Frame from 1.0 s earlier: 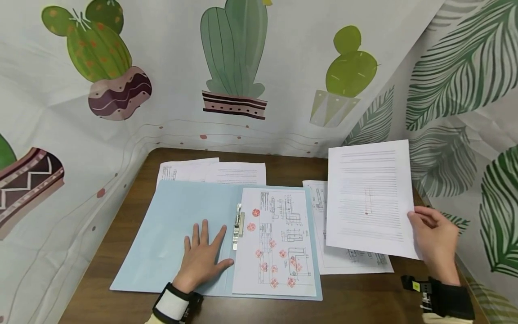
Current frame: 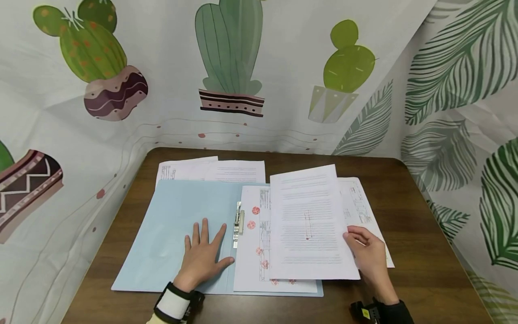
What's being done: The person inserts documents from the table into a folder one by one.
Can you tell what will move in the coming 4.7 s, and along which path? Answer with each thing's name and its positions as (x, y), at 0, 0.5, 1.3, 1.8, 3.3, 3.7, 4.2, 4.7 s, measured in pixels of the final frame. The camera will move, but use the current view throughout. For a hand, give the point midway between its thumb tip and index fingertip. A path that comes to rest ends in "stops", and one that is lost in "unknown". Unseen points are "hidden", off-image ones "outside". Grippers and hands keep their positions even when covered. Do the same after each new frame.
text sheet with red marks: (309, 225) (288, 232) (276, 235) stops
right hand: (341, 230) (319, 237) (307, 240) (305, 241) (306, 245) (320, 233) (349, 223) (368, 220)

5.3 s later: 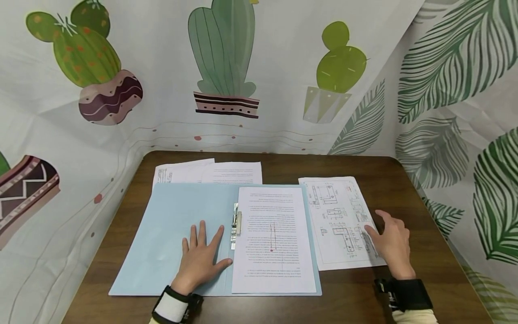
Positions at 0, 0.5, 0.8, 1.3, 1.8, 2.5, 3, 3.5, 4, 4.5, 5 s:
technical drawing sheet: (343, 221) (343, 221) (342, 220) (342, 221) (342, 220) (343, 222) (348, 224) (348, 223) (353, 218) (359, 209) (359, 205)
right hand: (368, 219) (361, 222) (360, 225) (359, 225) (358, 225) (364, 222) (377, 225) (377, 226) (385, 216) (396, 206) (395, 209)

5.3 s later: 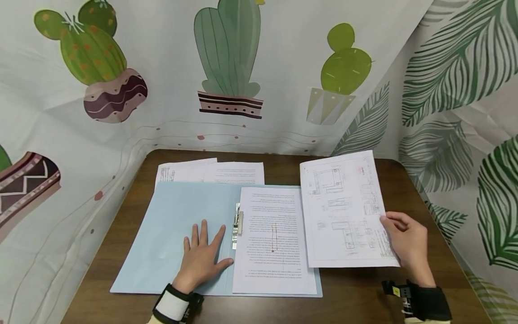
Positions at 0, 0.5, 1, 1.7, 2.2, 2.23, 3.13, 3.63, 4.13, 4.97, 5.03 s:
technical drawing sheet: (346, 212) (311, 222) (296, 228) (293, 229) (290, 230) (291, 230) (280, 234) (279, 234) stops
right hand: (378, 215) (341, 222) (326, 228) (323, 229) (321, 229) (320, 230) (311, 232) (309, 234) stops

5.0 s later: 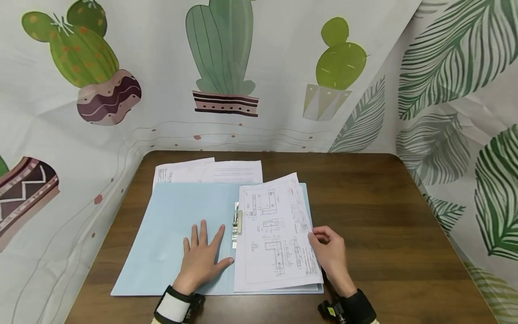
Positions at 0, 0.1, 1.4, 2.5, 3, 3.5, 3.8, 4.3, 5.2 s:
right hand: (306, 233) (306, 233) (303, 240) (302, 241) (303, 237) (309, 210) (312, 190) (306, 169) (275, 162)

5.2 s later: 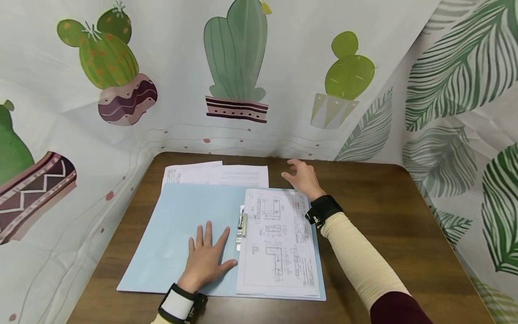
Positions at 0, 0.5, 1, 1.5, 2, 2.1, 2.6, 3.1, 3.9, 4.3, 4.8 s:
plain printed text sheet: (244, 176) (244, 176) (244, 176) (243, 176) (242, 176) (242, 175) (241, 173) (240, 169) (257, 155) (288, 139) (333, 143)
right hand: (281, 167) (268, 170) (261, 173) (262, 173) (259, 181) (259, 181) (259, 178) (260, 164) (276, 133) (314, 111) (367, 117)

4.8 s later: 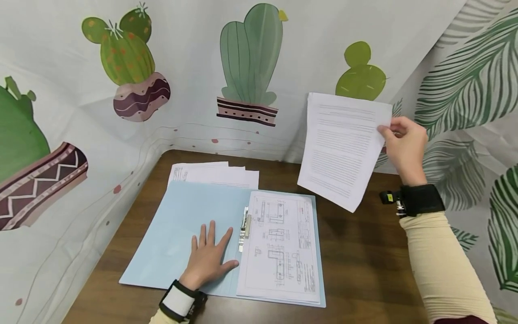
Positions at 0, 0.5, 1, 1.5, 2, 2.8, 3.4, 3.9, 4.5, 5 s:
plain printed text sheet: (342, 150) (345, 170) (326, 200) (307, 223) (292, 235) (283, 240) (281, 241) stops
right hand: (376, 127) (382, 151) (356, 174) (332, 194) (316, 204) (307, 208) stops

